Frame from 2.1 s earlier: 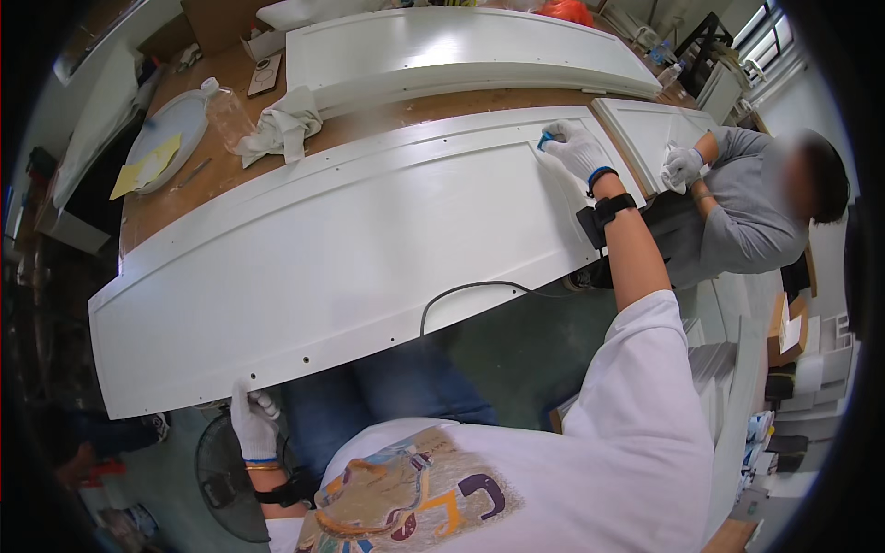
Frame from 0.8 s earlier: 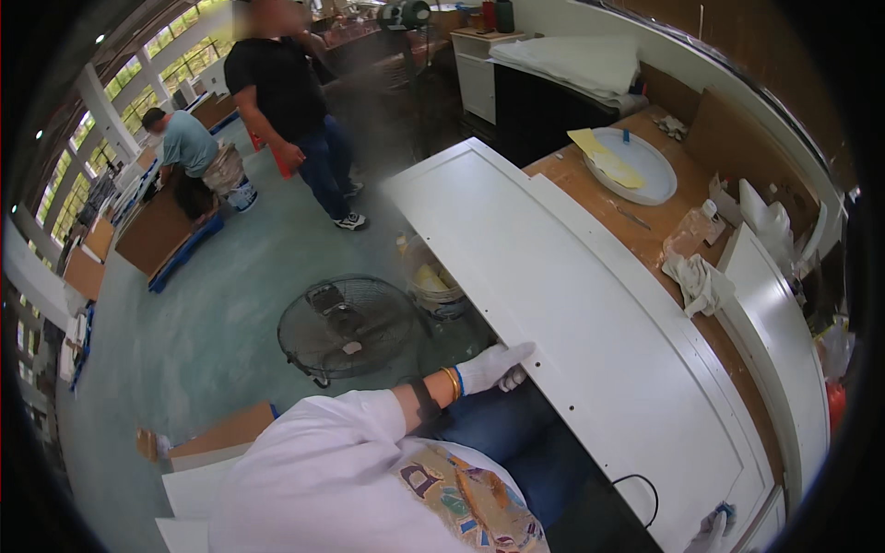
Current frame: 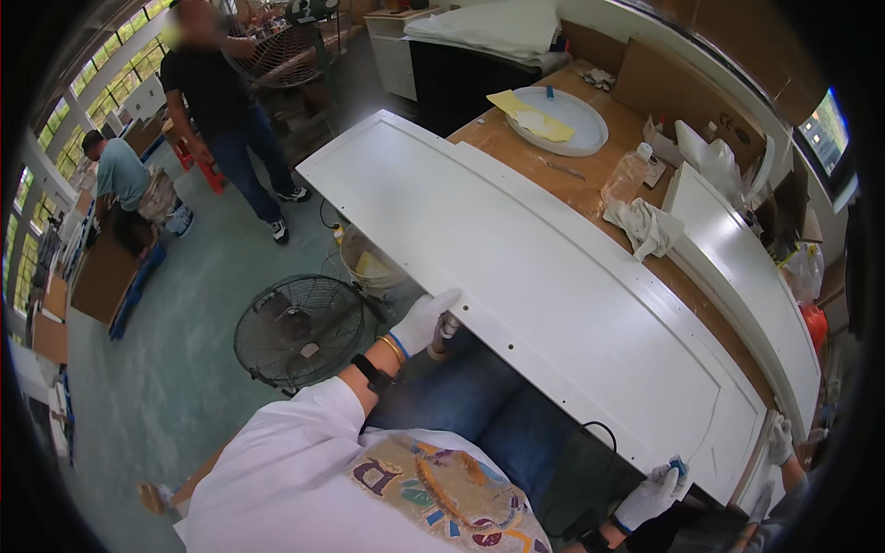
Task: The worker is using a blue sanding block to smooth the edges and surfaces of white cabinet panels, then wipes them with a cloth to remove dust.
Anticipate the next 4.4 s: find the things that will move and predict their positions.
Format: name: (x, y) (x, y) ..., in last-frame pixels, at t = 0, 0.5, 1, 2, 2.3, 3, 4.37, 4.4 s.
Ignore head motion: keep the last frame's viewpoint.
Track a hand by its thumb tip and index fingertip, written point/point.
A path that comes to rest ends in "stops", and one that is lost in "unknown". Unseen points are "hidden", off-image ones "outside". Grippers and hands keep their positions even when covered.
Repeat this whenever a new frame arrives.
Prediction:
small blue sanding block: (676, 466) (683, 468) (719, 448) (727, 389) (728, 388) (729, 385) (725, 399) (725, 396)
long white cabinet panel with plain recessed center: (532, 270) (522, 275) (587, 325) (589, 354) stops
left hand: (456, 290)/(458, 308) (457, 304)/(472, 328) (472, 324)/(478, 347) (464, 333)/(477, 343) stops
right hand: (678, 471)/(681, 464) (685, 471)/(686, 460) (721, 453)/(726, 444) (725, 393)/(730, 384) (727, 394)/(731, 384) (728, 391)/(732, 382) (723, 405)/(727, 396) (724, 403)/(728, 394)

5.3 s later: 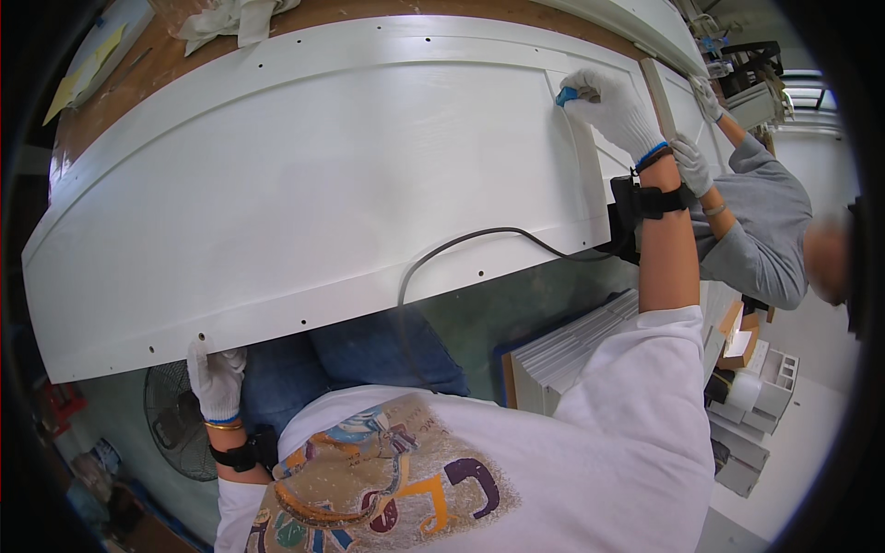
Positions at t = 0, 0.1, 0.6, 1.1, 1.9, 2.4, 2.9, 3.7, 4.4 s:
small blue sanding block: (567, 95) (569, 93) (571, 103) (565, 90) (583, 120) (585, 152) (586, 170) (588, 148) (586, 155)
right hand: (572, 104)/(567, 87) (574, 101)/(567, 85) (577, 113)/(571, 96) (571, 96)/(566, 81) (586, 128)/(582, 113) (589, 155)/(584, 140) (593, 177)/(587, 160) (593, 159)/(590, 142) (590, 168)/(589, 150)

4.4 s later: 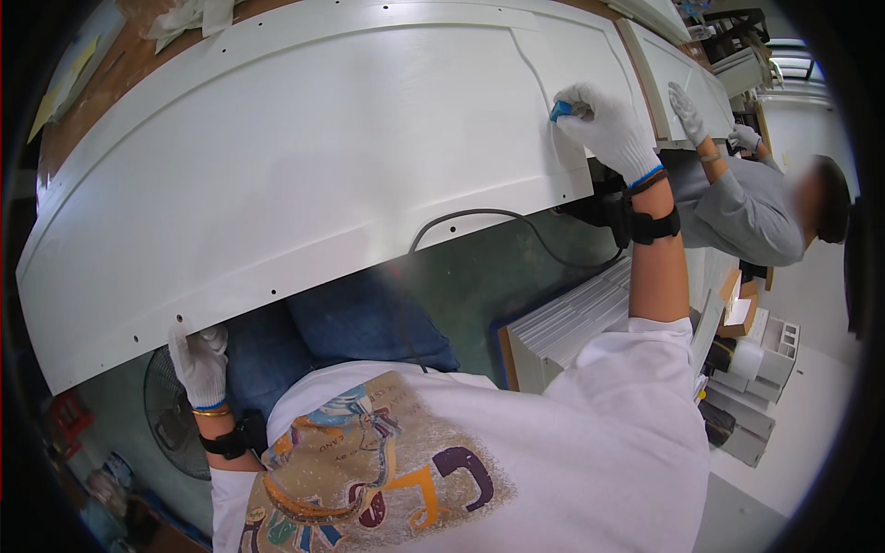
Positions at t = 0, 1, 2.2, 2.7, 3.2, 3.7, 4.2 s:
small blue sanding block: (561, 109) (576, 156) (562, 108) stops
right hand: (566, 122)/(563, 104) (580, 168)/(576, 151) (568, 114)/(565, 98) stops

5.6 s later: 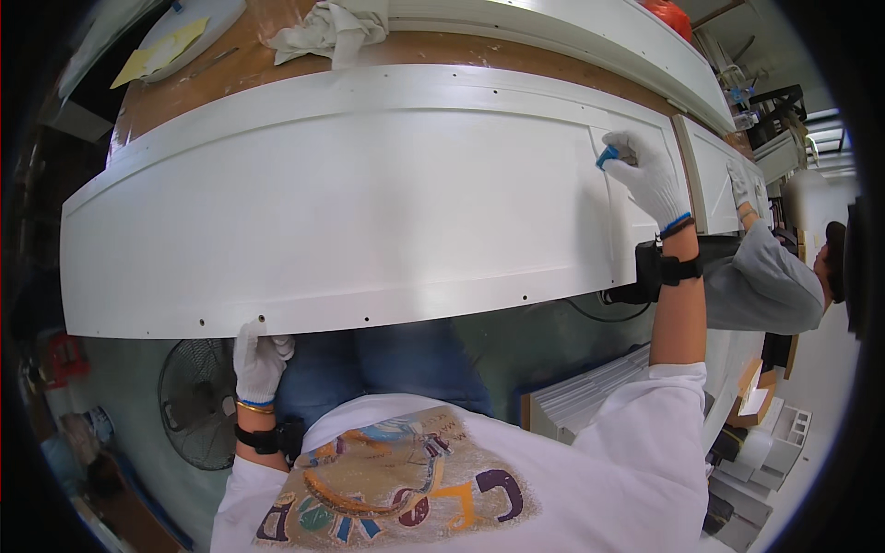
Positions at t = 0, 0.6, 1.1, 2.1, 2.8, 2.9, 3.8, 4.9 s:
small blue sanding block: (607, 156) (195, 90) (189, 36) (171, 53) stops
long white cabinet panel with plain recessed center: (353, 207) (240, 224) (189, 230) (211, 196) (200, 274) (205, 278) (215, 286) (245, 306)
left hand: (244, 322)/(270, 318) (246, 316)/(268, 302) (144, 348)/(154, 343) (63, 274)/(74, 285) (68, 350)/(84, 356) (71, 356)/(88, 362) (94, 377)/(92, 367) (113, 409)/(135, 403)
right hand: (613, 165)/(608, 144) (232, 83)/(235, 74) (193, 38)/(196, 30) (406, 382)/(409, 379) (441, 328)/(428, 341) (442, 333)/(432, 344) (504, 333)/(493, 348) (530, 322)/(509, 318)

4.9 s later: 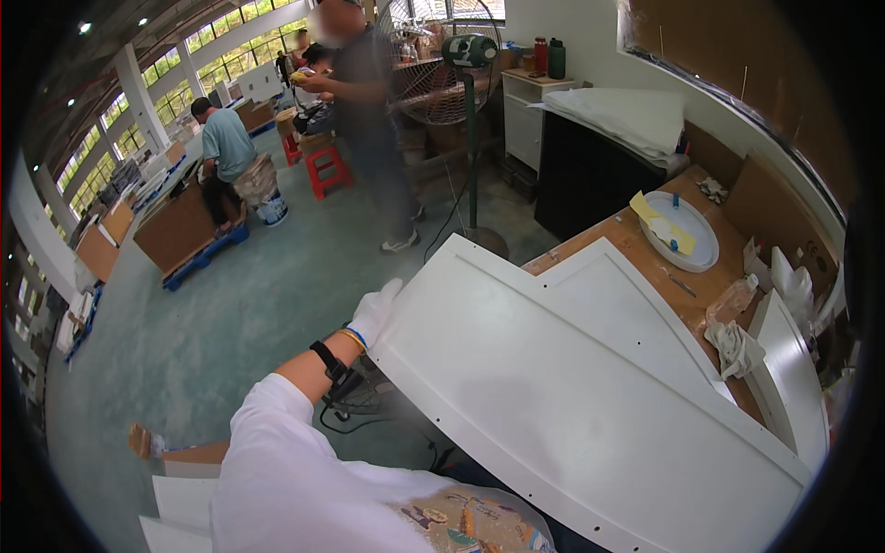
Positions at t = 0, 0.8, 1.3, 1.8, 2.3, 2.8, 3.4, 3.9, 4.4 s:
long white cabinet panel with plain recessed center: (574, 412) (575, 414) (577, 413) (586, 419) (700, 448) (760, 425) (808, 402) (780, 381) (802, 417)
left hand: (395, 282)/(397, 305) (397, 286)/(399, 310) (398, 290)/(400, 312) (403, 290)/(408, 310) (459, 292)/(469, 294) (621, 218)/(623, 223) (759, 271)/(755, 278) (750, 281)/(747, 289) (771, 313)/(768, 308)
right hand: outside/(651, 552) outside/(652, 551) outside/(653, 550) outside (706, 552)/(718, 545) unknown

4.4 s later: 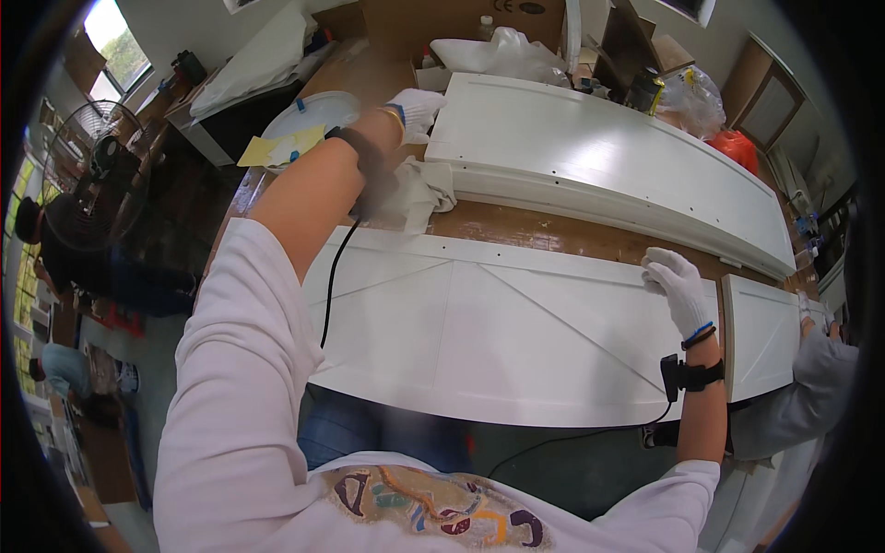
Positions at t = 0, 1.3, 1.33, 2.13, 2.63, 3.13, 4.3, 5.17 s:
long white cabinet panel with plain recessed center: (622, 155) (598, 135) stops
white wiping cloth: (419, 191) (390, 184) (392, 185) (324, 220) (402, 182) (251, 265) (177, 356) (587, 410)
left hand: (432, 110)/(433, 106) (256, 394)/(254, 381) (255, 391)/(252, 378) (252, 350)/(265, 350) (254, 355)/(264, 358) (255, 356)/(261, 348) (260, 360)/(262, 347) (253, 354)/(273, 348)
right hand: (649, 256)/(643, 245) (399, 183)/(406, 153) (400, 178)/(410, 145) (342, 365)/(343, 329) (417, 191)/(434, 170) (276, 277)/(268, 245) (193, 343)/(183, 330) (601, 403)/(615, 387)

